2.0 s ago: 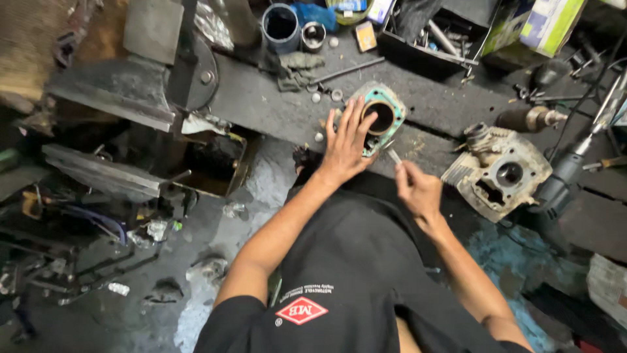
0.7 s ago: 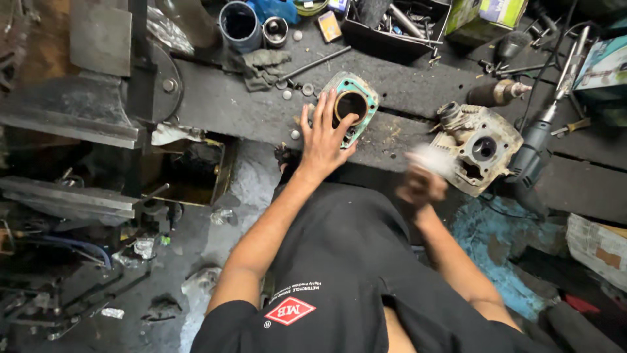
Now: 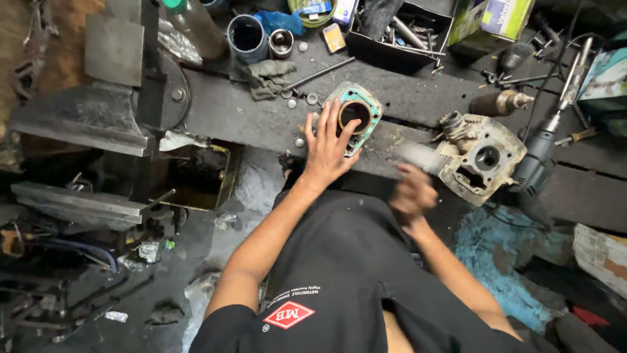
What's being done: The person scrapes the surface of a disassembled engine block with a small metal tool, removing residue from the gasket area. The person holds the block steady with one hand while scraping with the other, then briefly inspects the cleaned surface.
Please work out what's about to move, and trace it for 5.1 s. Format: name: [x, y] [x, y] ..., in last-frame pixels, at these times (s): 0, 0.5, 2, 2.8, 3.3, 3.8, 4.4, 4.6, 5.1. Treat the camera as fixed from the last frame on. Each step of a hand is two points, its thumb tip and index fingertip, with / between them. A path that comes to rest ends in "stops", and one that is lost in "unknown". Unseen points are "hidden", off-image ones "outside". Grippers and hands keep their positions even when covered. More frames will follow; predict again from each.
metal engine valve (scraping tool): [416, 159] [394, 145] [454, 151] [393, 148] [423, 139] [407, 145] [487, 214] [379, 152] [425, 176]
left hand: [358, 150]/[356, 117] [357, 152]/[357, 117] [355, 151]/[355, 119] [354, 151]/[353, 117] [353, 151]/[353, 119] [355, 151]/[354, 121] [359, 154]/[365, 110] stops
right hand: [411, 172]/[407, 168] [402, 168]/[398, 163] [428, 160]/[425, 152] [407, 169]/[407, 162] [419, 157]/[415, 149] [411, 162]/[410, 152] [446, 194]/[434, 184] [386, 164]/[386, 160] [404, 185]/[398, 177]

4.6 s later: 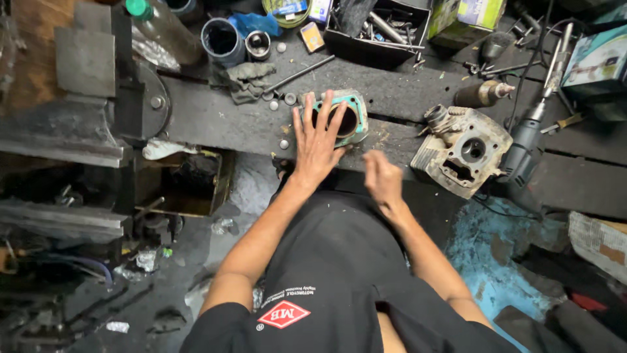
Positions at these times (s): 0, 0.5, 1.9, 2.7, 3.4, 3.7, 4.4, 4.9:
metal engine valve (scraping tool): [367, 149] [413, 171] [417, 146] [417, 164] [419, 151] [412, 137] [402, 135] [421, 135]
right hand: [375, 160]/[375, 156] [393, 180]/[387, 173] [405, 167]/[410, 158] [395, 174]/[396, 166] [407, 166]/[407, 157] [411, 161]/[407, 155] [405, 158]/[405, 149] [409, 156]/[407, 147]

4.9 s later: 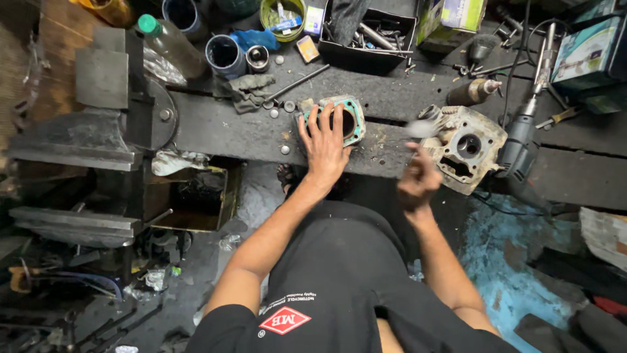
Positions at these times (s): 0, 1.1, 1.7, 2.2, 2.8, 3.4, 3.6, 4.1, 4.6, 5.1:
metal engine valve (scraping tool): [419, 135] [365, 140] [441, 150] [358, 143] [453, 162] [382, 138] [399, 157] [368, 145] [432, 140] [408, 139]
right hand: [409, 156]/[406, 147] [376, 151]/[374, 145] [412, 157]/[405, 151] [377, 153]/[377, 149] [415, 164]/[413, 149] [393, 157]/[391, 153] [394, 156]/[392, 150] [387, 160]/[385, 155] [413, 158]/[411, 150] [407, 155]/[406, 146]

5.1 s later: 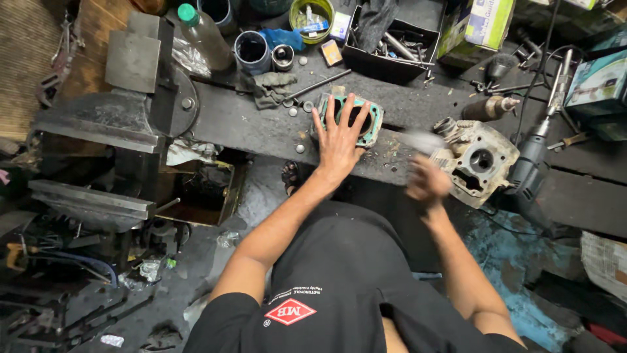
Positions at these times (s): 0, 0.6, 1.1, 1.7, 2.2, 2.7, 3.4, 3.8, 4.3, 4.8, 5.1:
metal engine valve (scraping tool): [423, 147] [439, 128] [438, 135] [421, 131] [435, 166] [391, 147] [394, 159] [390, 159] [447, 193] [385, 160] [380, 161]
left hand: [361, 150]/[368, 102] [361, 151]/[367, 103] [359, 150]/[364, 102] [362, 146]/[367, 101] [361, 149]/[367, 103] [361, 151]/[367, 104] [366, 156]/[362, 129] [363, 164]/[357, 138] stops
right hand: [421, 162]/[420, 154] [426, 152]/[425, 145] [419, 155]/[421, 151] [418, 154]/[417, 151] [414, 166]/[416, 161] [404, 161]/[402, 158] [396, 170]/[399, 163] [395, 170]/[395, 168] [413, 180]/[408, 173] [402, 168]/[401, 164] [401, 168]/[400, 163]

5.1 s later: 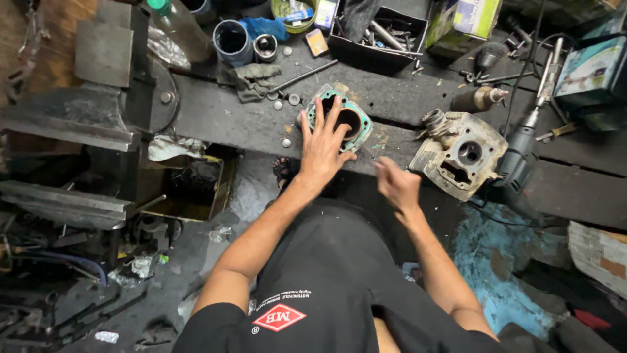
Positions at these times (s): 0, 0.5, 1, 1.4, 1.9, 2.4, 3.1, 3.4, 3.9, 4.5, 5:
metal engine valve (scraping tool): [370, 156] [406, 142] [428, 163] [393, 151] [400, 151] [405, 148] [381, 145] [401, 142] [409, 141] [383, 140] [396, 146]
left hand: [355, 159]/[347, 132] [353, 155]/[349, 132] [353, 155]/[350, 125] [354, 155]/[348, 129] [352, 154]/[346, 131] [352, 156]/[346, 132] [353, 157]/[348, 133] [353, 157]/[348, 133] [354, 157]/[348, 134] [353, 156]/[348, 133] [321, 152]/[336, 133]
right hand: [391, 164]/[391, 158] [406, 162]/[404, 156] [403, 162]/[401, 156] [403, 155]/[396, 156] [398, 161]/[397, 158] [404, 162]/[394, 155] [394, 160]/[391, 155] [400, 161]/[397, 156] [408, 161]/[404, 155] [394, 157]/[392, 150] [392, 158]/[394, 147]

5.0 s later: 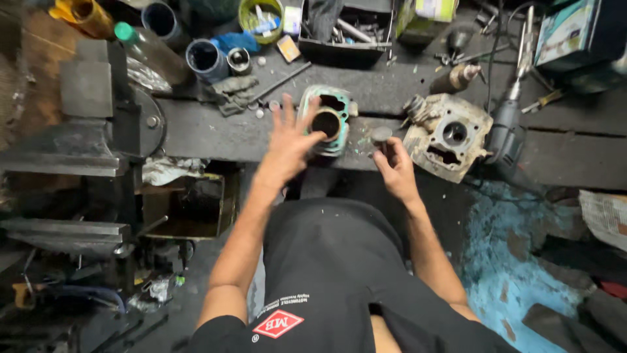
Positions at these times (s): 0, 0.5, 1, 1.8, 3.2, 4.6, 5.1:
metal engine valve (scraping tool): [382, 140] [387, 106] [397, 107] [356, 111] [356, 123] [369, 117] [397, 115]
left hand: [309, 157]/[321, 136] [333, 147]/[313, 111] [331, 147]/[314, 116] [331, 149]/[318, 120] stops
right hand: [380, 152]/[380, 141] [394, 129]/[393, 121] [383, 115]/[381, 111] [375, 117]/[374, 116] [376, 130]/[374, 127] [379, 133]/[378, 130] [386, 136]/[385, 130]

